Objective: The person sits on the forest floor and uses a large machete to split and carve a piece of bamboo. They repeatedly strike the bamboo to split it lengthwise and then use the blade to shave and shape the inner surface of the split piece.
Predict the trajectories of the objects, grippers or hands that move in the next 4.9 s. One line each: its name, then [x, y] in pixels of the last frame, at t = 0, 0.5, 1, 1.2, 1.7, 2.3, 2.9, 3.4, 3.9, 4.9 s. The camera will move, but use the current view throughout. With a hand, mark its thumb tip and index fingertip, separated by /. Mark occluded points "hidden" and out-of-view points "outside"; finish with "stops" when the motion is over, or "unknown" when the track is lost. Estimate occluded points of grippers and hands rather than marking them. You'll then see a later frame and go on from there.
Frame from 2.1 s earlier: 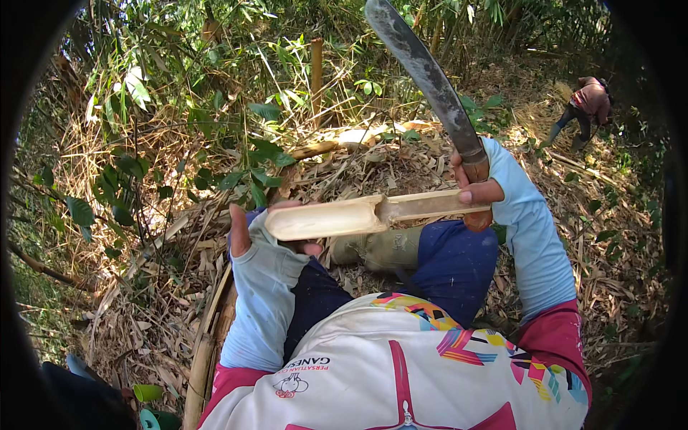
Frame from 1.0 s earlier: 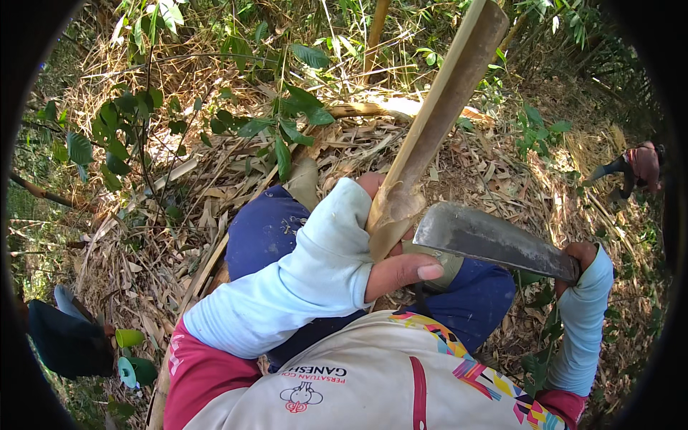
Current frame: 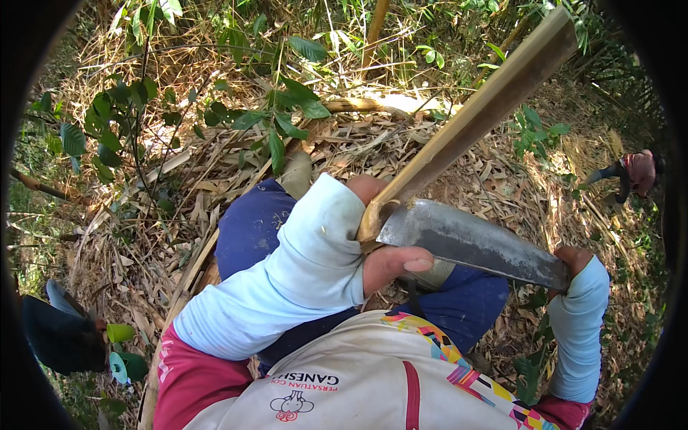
carved bamboo scoop: [425, 169] [424, 150] [437, 193] [433, 169] [424, 152] [439, 163] [427, 166] [420, 157] [426, 175] [433, 181]
machete with wooden handle: [484, 245] [484, 244] [488, 255] [486, 243] [545, 186] [526, 115] [488, 98] [495, 92] [555, 128] [551, 131]
left hand: [421, 262]/[391, 206] [434, 263]/[404, 204] [430, 289]/[403, 231] [430, 271]/[399, 217] [424, 248]/[407, 177] [405, 256]/[447, 177] [392, 235]/[409, 164] [402, 212]/[411, 170] [424, 219]/[433, 172] [421, 222]/[441, 170]
right hand: [560, 287]/[560, 257] [553, 290]/[554, 261] [557, 287]/[558, 258] [551, 286]/[554, 260] [497, 280]/[509, 270] [432, 195]/[447, 183] [421, 191]/[437, 172] [423, 191]/[440, 167] [466, 203]/[485, 190] [466, 209]/[483, 193]

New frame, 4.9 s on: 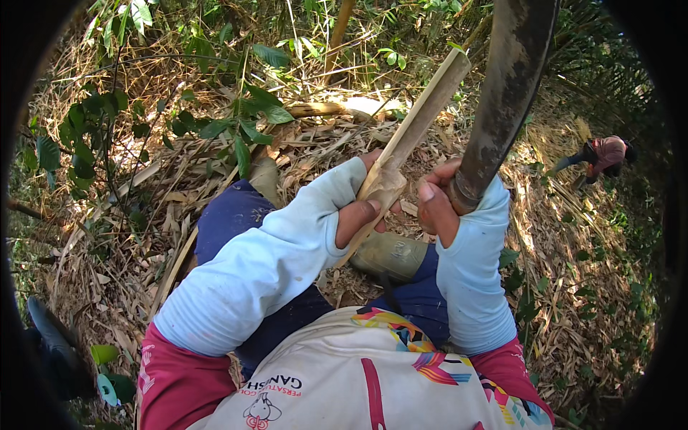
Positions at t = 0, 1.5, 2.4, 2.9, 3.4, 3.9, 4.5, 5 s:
carved bamboo scoop: [389, 167] [364, 133] [359, 129] [360, 129] [359, 128] [360, 125] [342, 122] [342, 119]
machete with wooden handle: [501, 110] [425, 243] [446, 223] [447, 224] [448, 223] [443, 225] [433, 219] [429, 218]
left hand: [380, 206]/[397, 157] [393, 233]/[360, 156] [397, 219]/[355, 139] [393, 208]/[355, 143] [377, 189]/[354, 151] [374, 184]/[353, 161] [366, 169]/[344, 155] [375, 182]/[346, 143]
right hand: [424, 191]/[440, 175] [473, 329]/[484, 293] [502, 313]/[510, 274] [502, 311]/[509, 273] [503, 308]/[510, 272] [497, 310]/[505, 274] [487, 307]/[494, 269] [483, 310]/[491, 271]

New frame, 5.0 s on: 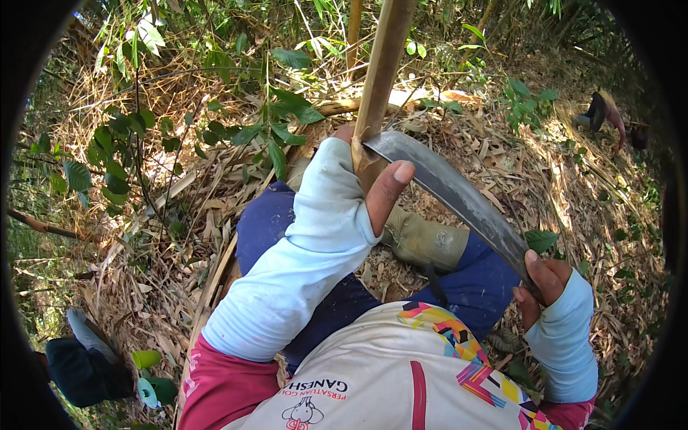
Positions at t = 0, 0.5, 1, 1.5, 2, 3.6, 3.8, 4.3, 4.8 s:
carved bamboo scoop: [372, 111] [385, 115] [417, 137] [429, 152] [424, 143] [386, 138] [400, 142] [412, 139] [414, 144]
machete with wooden handle: [468, 202] [478, 208] [481, 223] [488, 233] [489, 226] [495, 217] [541, 176] [488, 79] [447, 80]
left hand: [411, 169]/[378, 134] [418, 186]/[396, 141] [423, 225]/[406, 167] [425, 240]/[408, 189] [433, 235]/[406, 179] [386, 189]/[393, 144] [398, 207]/[410, 145] [412, 205]/[424, 147] [413, 206]/[417, 128]
right hand: [525, 293]/[531, 251] [543, 293]/[549, 251] [558, 293]/[563, 258] [563, 294]/[567, 261] [561, 292]/[565, 257] [526, 298]/[537, 261] [514, 286]/[529, 245] [426, 169]/[453, 137] [421, 166]/[436, 138]

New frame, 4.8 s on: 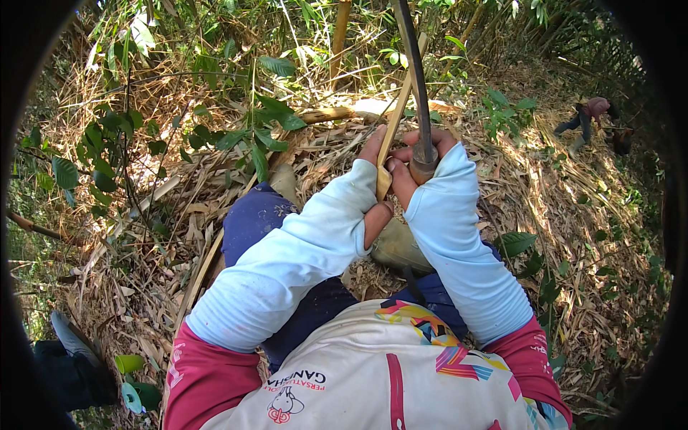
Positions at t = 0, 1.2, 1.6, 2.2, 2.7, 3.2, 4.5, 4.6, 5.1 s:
carved bamboo scoop: [388, 145] [389, 152] [363, 131] [356, 121] [355, 122] [351, 120] [339, 124] [340, 128] [359, 130]
machete with wooden handle: [419, 86] [476, 104] [429, 201] [417, 237] [410, 237] [403, 232] [452, 200] [454, 200] [453, 118]
left hand: [388, 202]/[391, 130] [367, 201]/[390, 153] [354, 177]/[370, 145] [355, 224]/[362, 148] [352, 217]/[353, 148] [342, 181]/[348, 145] [339, 134]/[351, 150] [351, 140]/[354, 147] [376, 186]/[354, 135]
right hand: [395, 165]/[409, 139] [457, 198]/[469, 162] [480, 289]/[481, 253] [475, 310]/[480, 272] [475, 314]/[476, 277] [458, 317]/[461, 275] [450, 302]/[457, 264] [448, 304]/[458, 264] [414, 222]/[427, 197]

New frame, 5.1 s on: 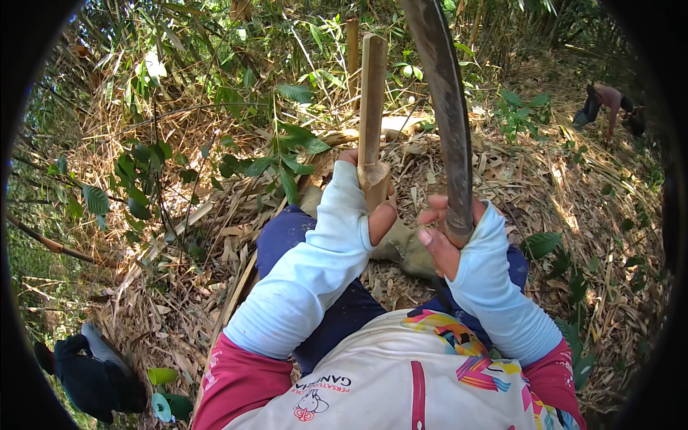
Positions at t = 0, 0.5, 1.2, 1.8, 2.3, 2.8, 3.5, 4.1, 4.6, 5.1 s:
carved bamboo scoop: [371, 150] [381, 151] [387, 151] [395, 178] [396, 189] [402, 186] [403, 183] [402, 181] [400, 178] [398, 176]
machete with wooden handle: [451, 129] [405, 103] [418, 102] [372, 96] [359, 109] [468, 87] [483, 199] [476, 194] [470, 199] [466, 202]
left hand: [391, 200]/[368, 155] [393, 197]/[383, 149] [405, 203]/[389, 139] [391, 216]/[396, 147] [391, 224]/[406, 155] [388, 220]/[408, 176] [395, 205]/[407, 179] [397, 200]/[409, 178] [397, 197]/[407, 176] [395, 193]/[405, 175]
right hand: [425, 229]/[436, 205] [387, 190]/[397, 171] [392, 189]/[403, 168] [402, 183]/[408, 155] [403, 187]/[408, 166] [448, 163]/[462, 147] [465, 245]/[481, 225] [463, 241]/[475, 227] [458, 248]/[470, 233] [454, 251]/[467, 237]

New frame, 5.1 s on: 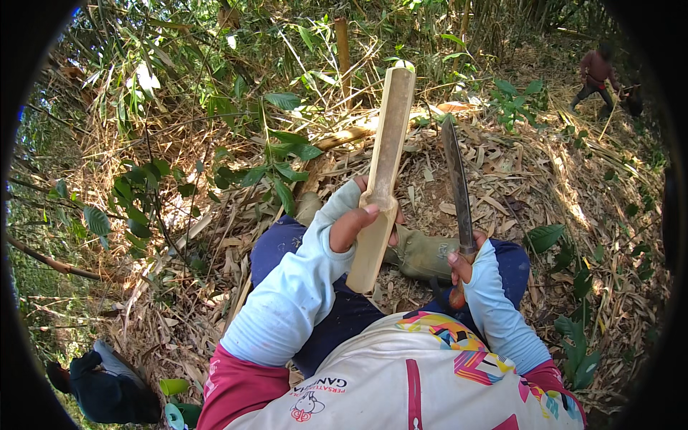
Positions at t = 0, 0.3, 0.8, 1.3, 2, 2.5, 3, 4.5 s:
carved bamboo scoop: [381, 187] [378, 186] [375, 189] [374, 195] [352, 191] [336, 189] [328, 189] [333, 200]
machete with wooden handle: [461, 202] [458, 206] [474, 186] [459, 167] [472, 176] [447, 187] [431, 191] [459, 174]
left hand: [376, 207]/[389, 184] [373, 205]/[387, 180] [380, 208]/[385, 182] [384, 224]/[385, 181] [363, 208]/[365, 157] [315, 186]/[342, 148] [356, 193]/[327, 150] [299, 217]/[329, 162]
right hand: [450, 254]/[464, 238] [448, 256]/[461, 240] [461, 249]/[477, 225] [490, 224]/[498, 192] [444, 253]/[455, 227] [416, 274]/[426, 249] [406, 281]/[411, 253] [414, 292]/[418, 253]

